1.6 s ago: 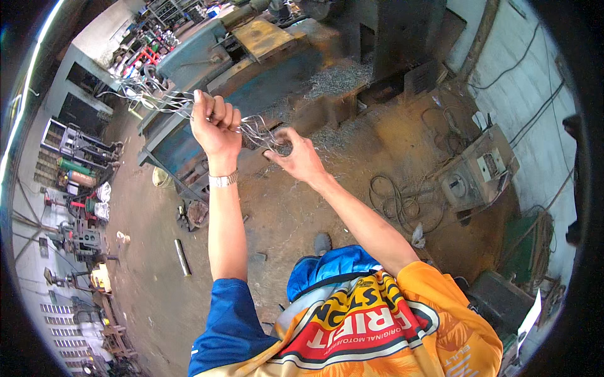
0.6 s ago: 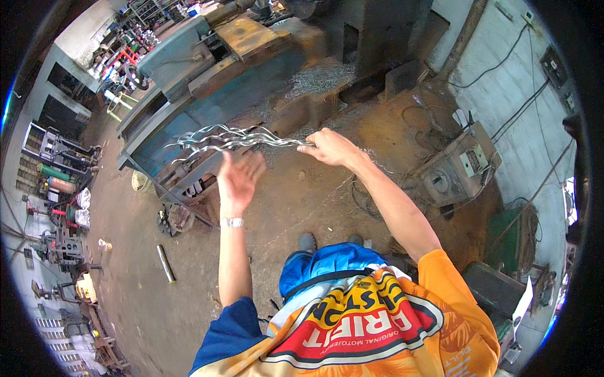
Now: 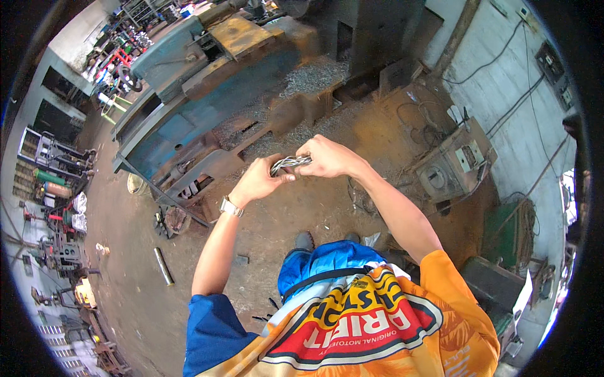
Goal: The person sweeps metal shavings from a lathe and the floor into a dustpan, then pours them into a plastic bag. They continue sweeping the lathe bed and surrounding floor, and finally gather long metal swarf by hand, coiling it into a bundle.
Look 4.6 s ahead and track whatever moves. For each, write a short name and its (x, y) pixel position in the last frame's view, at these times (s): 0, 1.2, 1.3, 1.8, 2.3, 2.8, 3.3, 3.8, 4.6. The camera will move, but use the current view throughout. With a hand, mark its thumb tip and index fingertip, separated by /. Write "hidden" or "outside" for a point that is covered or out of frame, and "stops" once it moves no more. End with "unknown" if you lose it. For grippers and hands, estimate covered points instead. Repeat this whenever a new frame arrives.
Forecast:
bundle of long silver metal swarf: (291, 162) (311, 158) (314, 160) (313, 151) (298, 161) (290, 161) (287, 149) (297, 179) (304, 158)
left hand: (295, 180)/(289, 165) (330, 151)/(325, 133) (331, 151)/(325, 129) (326, 144)/(321, 124) (298, 122)/(297, 116) (269, 121)/(277, 121) (263, 156)/(252, 127) (301, 194)/(291, 176) (307, 161)/(296, 159)
right hand: (296, 171)/(309, 165) (289, 122)/(311, 125) (291, 123)/(311, 117) (297, 134)/(312, 107) (292, 184)/(303, 169) (292, 182)/(313, 179) (303, 167)/(317, 168) (307, 185)/(316, 179) (318, 162)/(313, 158)

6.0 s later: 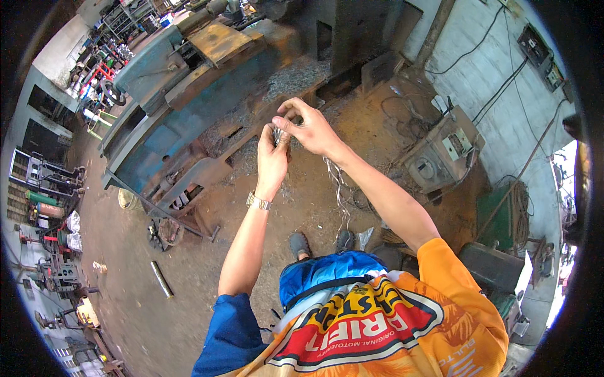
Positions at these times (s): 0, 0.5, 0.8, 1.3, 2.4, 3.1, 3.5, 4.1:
bundle of long silver metal swarf: (280, 137) (285, 130) (284, 133) (263, 139) (278, 155) (288, 154) (272, 144) (240, 158)
left hand: (288, 129)/(285, 135) (285, 124)/(285, 122) (298, 124)/(281, 120) (275, 131)/(264, 125) (283, 135)/(277, 125) (295, 159)/(294, 126) (294, 141)/(297, 152) (240, 138)/(247, 156)
right hand: (275, 123)/(283, 114) (285, 105)/(286, 110) (308, 102)/(299, 98) (289, 133)/(298, 108) (286, 196)/(285, 174) (289, 180)/(282, 168) (286, 193)/(282, 156) (276, 215)/(279, 175)

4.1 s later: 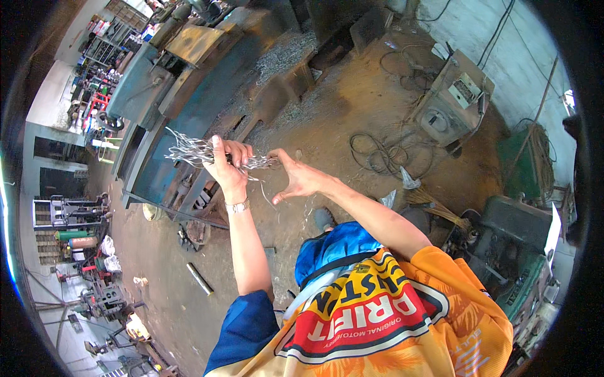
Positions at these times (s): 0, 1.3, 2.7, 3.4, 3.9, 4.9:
bundle of long silver metal swarf: (219, 156) (229, 186) (303, 237) (309, 243) (299, 248) (292, 175)
left hand: (214, 137)/(226, 151) (234, 169)/(236, 185) (302, 233)/(325, 228) (299, 232)/(314, 223) (310, 234)/(316, 223) (304, 178)/(302, 165)
right hand: (274, 200)/(271, 159) (282, 218)/(294, 197) (317, 265)/(317, 260) (313, 256)/(283, 261) (336, 250)/(286, 220) (307, 152)/(316, 155)

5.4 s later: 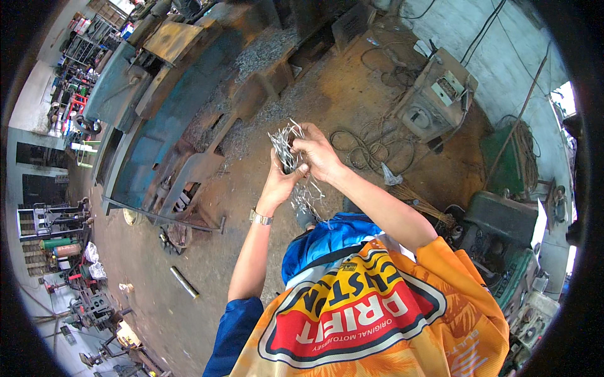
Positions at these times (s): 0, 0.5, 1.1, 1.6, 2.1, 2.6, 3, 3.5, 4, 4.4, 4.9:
bundle of long silver metal swarf: (291, 165) (297, 166) (265, 166) (258, 172) (245, 175) (239, 181) (243, 187) (292, 183) (293, 176) (290, 175) (292, 164)
left hand: (307, 165)/(291, 143) (311, 166)/(300, 149) (265, 148)/(261, 150) (261, 157)/(253, 159) (246, 162)/(230, 158) (236, 171)/(222, 173) (239, 173)/(240, 179) (300, 172)/(294, 169) (306, 181)/(301, 167) (301, 181)/(298, 164) (303, 170)/(302, 150)
right hand: (293, 142)/(294, 128) (293, 128)/(295, 127) (291, 211)/(296, 180) (293, 200)/(294, 200) (308, 212)/(299, 198) (319, 216)/(321, 205) (325, 184)/(331, 179) (312, 161)/(305, 155) (317, 167)/(315, 153) (317, 158)/(316, 148) (308, 135)/(305, 135)

